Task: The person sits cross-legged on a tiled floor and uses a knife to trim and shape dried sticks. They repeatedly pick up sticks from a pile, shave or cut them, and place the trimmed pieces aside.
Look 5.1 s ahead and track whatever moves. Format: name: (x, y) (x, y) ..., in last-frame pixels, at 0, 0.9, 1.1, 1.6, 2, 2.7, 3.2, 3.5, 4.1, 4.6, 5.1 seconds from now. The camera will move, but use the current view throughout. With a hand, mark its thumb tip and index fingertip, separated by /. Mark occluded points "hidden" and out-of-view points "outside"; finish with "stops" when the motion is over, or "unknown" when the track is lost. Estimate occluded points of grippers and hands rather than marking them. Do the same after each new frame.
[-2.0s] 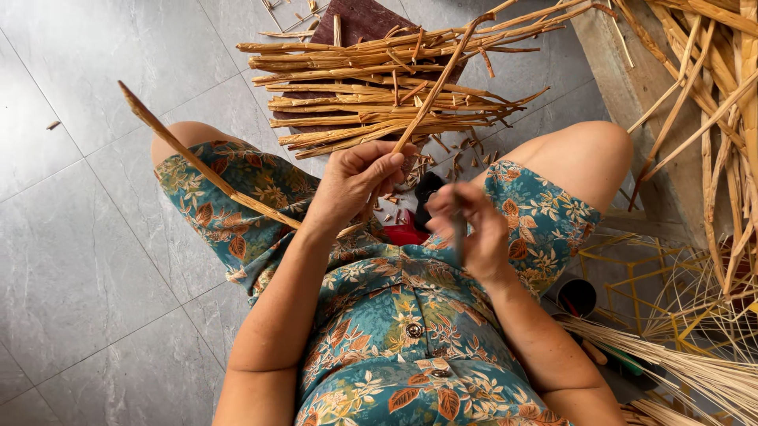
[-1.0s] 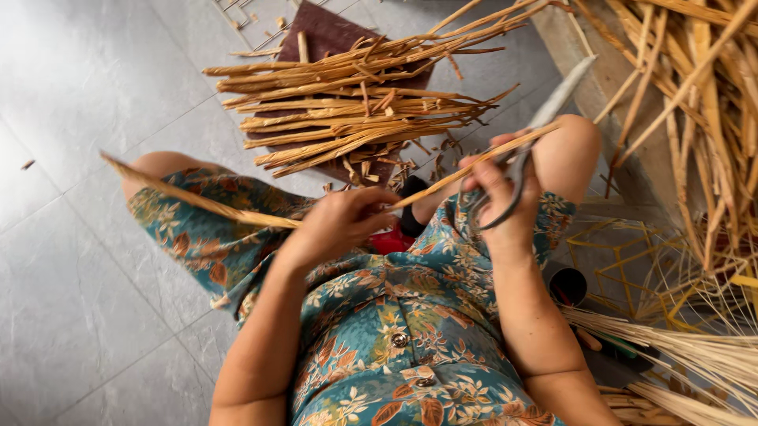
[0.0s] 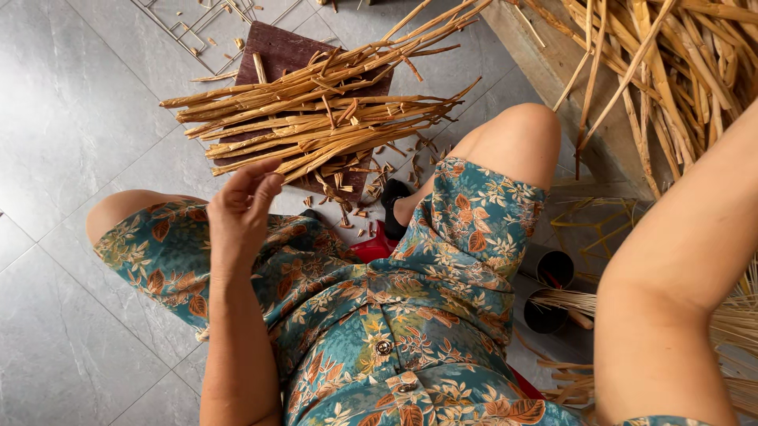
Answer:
metal scissors: (442, 148) (468, 109) (470, 109) (372, 172) (403, 176) (406, 195) (390, 213) (391, 209) (373, 219) (362, 219) (374, 259)
dried tan stick: hidden (336, 155) (332, 149) (361, 195) (372, 191) (344, 202) (368, 208) (369, 212) (339, 223) (282, 231) (292, 249)
left hand: (277, 176)/(276, 161) (296, 173)/(292, 167) (298, 169)/(293, 169) (346, 198)/(338, 189) (336, 189)/(338, 165) (346, 195)/(346, 178) (348, 197)/(354, 194) (350, 195)/(356, 198) (287, 201)/(297, 208) (101, 201)/(70, 199) (366, 187)/(375, 182)
right hand: outside (448, 119)/(449, 105) (445, 122)/(450, 105) (379, 190)/(375, 159) (397, 215)/(389, 187) (391, 229)/(393, 185) (378, 257)/(384, 193) (383, 251)/(389, 196) (363, 240)/(367, 211) (375, 225)/(372, 202) (370, 267)/(371, 242)

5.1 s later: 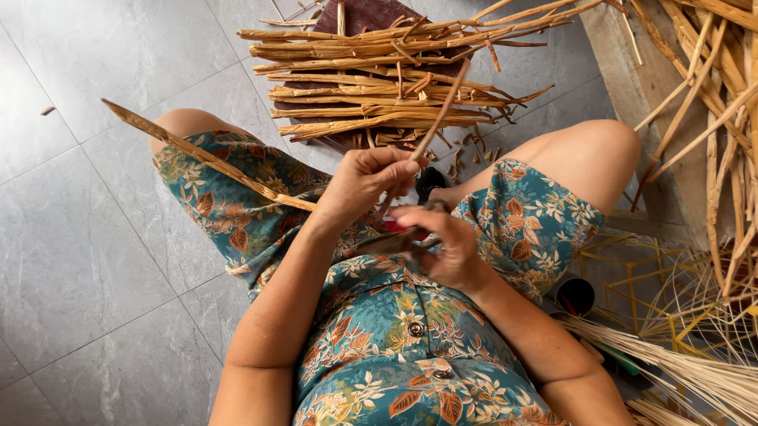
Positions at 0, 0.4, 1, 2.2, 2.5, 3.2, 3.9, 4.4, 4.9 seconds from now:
metal scissors: (405, 240) (461, 199) (491, 173) (589, 157) (608, 154) (513, 145) (451, 184) (442, 190) (445, 197)
dried tan stick: (326, 211) (310, 210) (314, 208) hidden hidden hidden hidden hidden hidden
dried tan stick: hidden hidden hidden (377, 125) (366, 130) (382, 134) (411, 180) (418, 206) (422, 209)
left hand: (414, 168)/(422, 165) (403, 173)/(406, 173) (428, 205)/(428, 197) (327, 134)/(327, 124) (338, 127)/(339, 140) (357, 123)/(359, 126) (401, 167)/(409, 145) (416, 179)/(409, 175) (422, 188)/(418, 182)
right hand: (398, 247)/(408, 222) (439, 214)/(449, 179) (451, 187)/(464, 167) outside (587, 136)/(592, 135) (476, 151)/(488, 138) (426, 219)/(429, 182) (414, 241)/(450, 174) (422, 238)/(445, 184)

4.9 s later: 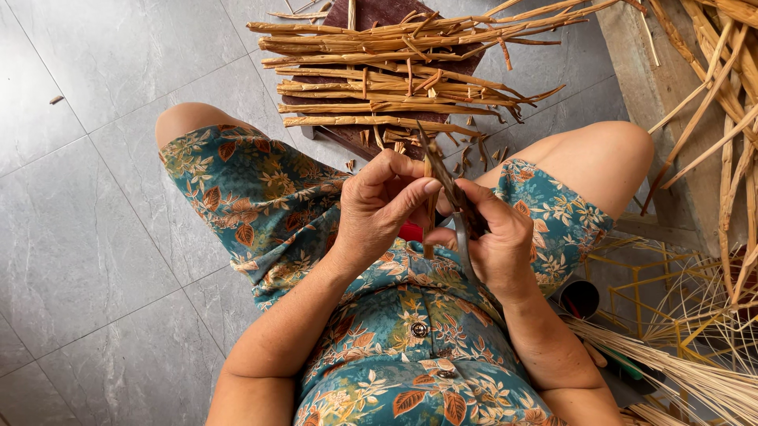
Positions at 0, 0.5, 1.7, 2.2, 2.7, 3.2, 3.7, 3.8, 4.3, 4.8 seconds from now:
metal scissors: (452, 195) (409, 193) (485, 172) (477, 172) (398, 225) (394, 177) outside (755, 98) (477, 129) (415, 148)
dried tan stick: (429, 207) (364, 186) (332, 206) (328, 214) (335, 243) (363, 188) hidden hidden hidden hidden
dried tan stick: (373, 120) (373, 120) (373, 120) (373, 120) (373, 120) (373, 120) (373, 120) (373, 120) (369, 129) (395, 150)
left hand: (429, 186)/(426, 180) (301, 144)/(316, 146) (374, 163)/(391, 167) (379, 173)/(394, 176) (421, 181)/(430, 186) (396, 164)/(408, 168) (340, 131)/(342, 123) (341, 132)/(339, 122) (342, 133)/(339, 121) (400, 152)/(402, 150)
right hand: (428, 236)/(452, 182) (411, 212)/(420, 185) (470, 191)/(467, 166) (464, 189)/(460, 176) (373, 246)/(382, 200) (418, 194)/(422, 161) outside (718, 99)/outside (462, 138)/(468, 123) (422, 173)/(432, 144)

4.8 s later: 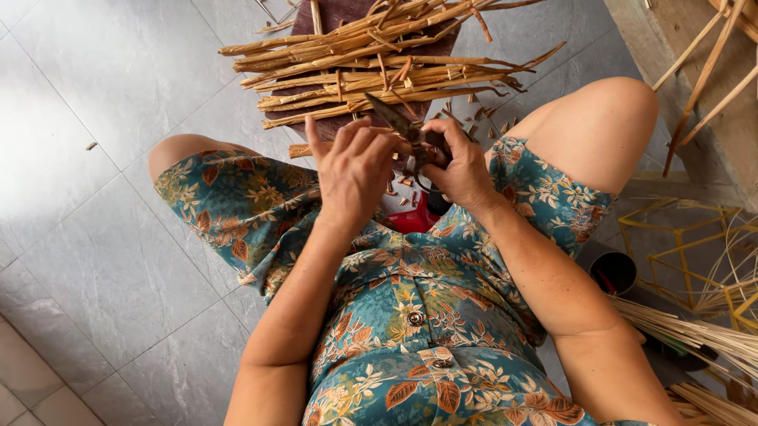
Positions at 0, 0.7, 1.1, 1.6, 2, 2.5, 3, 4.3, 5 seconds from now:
metal scissors: (415, 136) (429, 159) (447, 161) (435, 158) (438, 154) (439, 155) (405, 166) (499, 141) (427, 191)
dried tan stick: (385, 144) (392, 134) (386, 133) (409, 164) (410, 171) (413, 177) (362, 150) (359, 150) (371, 185)
left hand: (395, 144)/(396, 142) (373, 93)/(369, 61) (368, 115)/(369, 102) (398, 135)/(397, 127) (401, 133)/(400, 132) (408, 139)/(407, 140) (305, 117)/(307, 118) (363, 138)/(372, 122) (392, 152)/(402, 136)
right hand: (425, 160)/(430, 128) (417, 188)/(412, 167) (425, 167)/(423, 149) (408, 197)/(424, 132) (414, 187)/(429, 144) (414, 190)/(431, 148) (401, 188)/(410, 158) (479, 164)/(485, 129) (407, 203)/(412, 176)

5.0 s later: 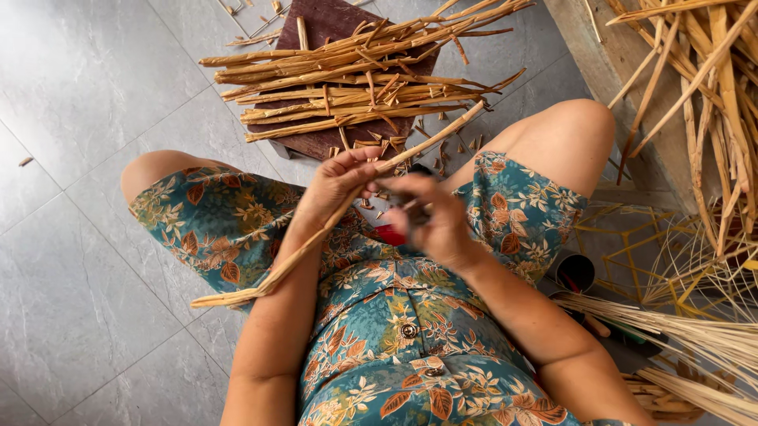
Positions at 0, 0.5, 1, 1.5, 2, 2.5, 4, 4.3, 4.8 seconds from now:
metal scissors: (409, 204) (333, 207) (397, 156) (441, 121) (425, 129) (400, 150) (428, 200) (384, 198) (356, 236)
dried tan stick: (343, 121) (343, 121) (343, 121) (343, 121) (335, 133) (343, 134) (383, 189) (326, 219) (321, 241)
left hand: (368, 166)/(377, 151) (357, 167)/(367, 157) (318, 144)/(322, 136) (304, 123)/(309, 132) (297, 115)/(299, 127) (336, 128)/(321, 104) (356, 166)/(362, 167) (243, 143)/(263, 135) (371, 162)/(381, 145)
right hand: (388, 216)/(394, 190) (360, 207)/(355, 186) unknown

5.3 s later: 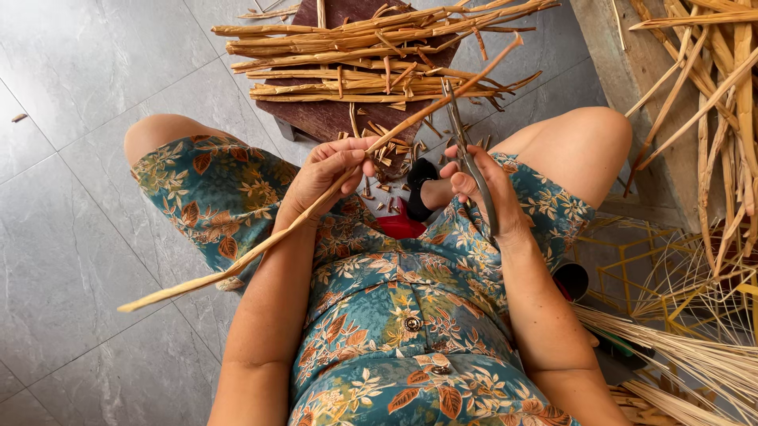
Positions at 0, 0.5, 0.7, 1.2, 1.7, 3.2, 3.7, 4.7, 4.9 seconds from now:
metal scissors: (465, 160) (484, 148) (403, 204) (352, 178) outside (421, 129) (433, 150) (425, 170) (431, 158)
dried tan stick: (332, 193) (313, 212) (317, 224) (327, 190) hidden hidden hidden hidden hidden
dried tan stick: hidden hidden hidden hidden hidden (344, 111) (387, 134) (406, 175) (400, 164)
left hand: (358, 152)/(376, 140) (365, 154)/(381, 145) (390, 161)/(403, 157) (374, 155)/(391, 148) (343, 133)/(350, 125) (336, 100)/(333, 95) (360, 114)/(365, 98) (390, 142)/(390, 146) (379, 133)/(381, 135)
right hand: (457, 177)/(452, 155) (448, 165)/(463, 146) (376, 217)/(387, 182) (387, 185)/(382, 161) outside (410, 149)/(423, 121) (419, 171)/(423, 153) (405, 198)/(423, 156) (403, 190)/(419, 155)

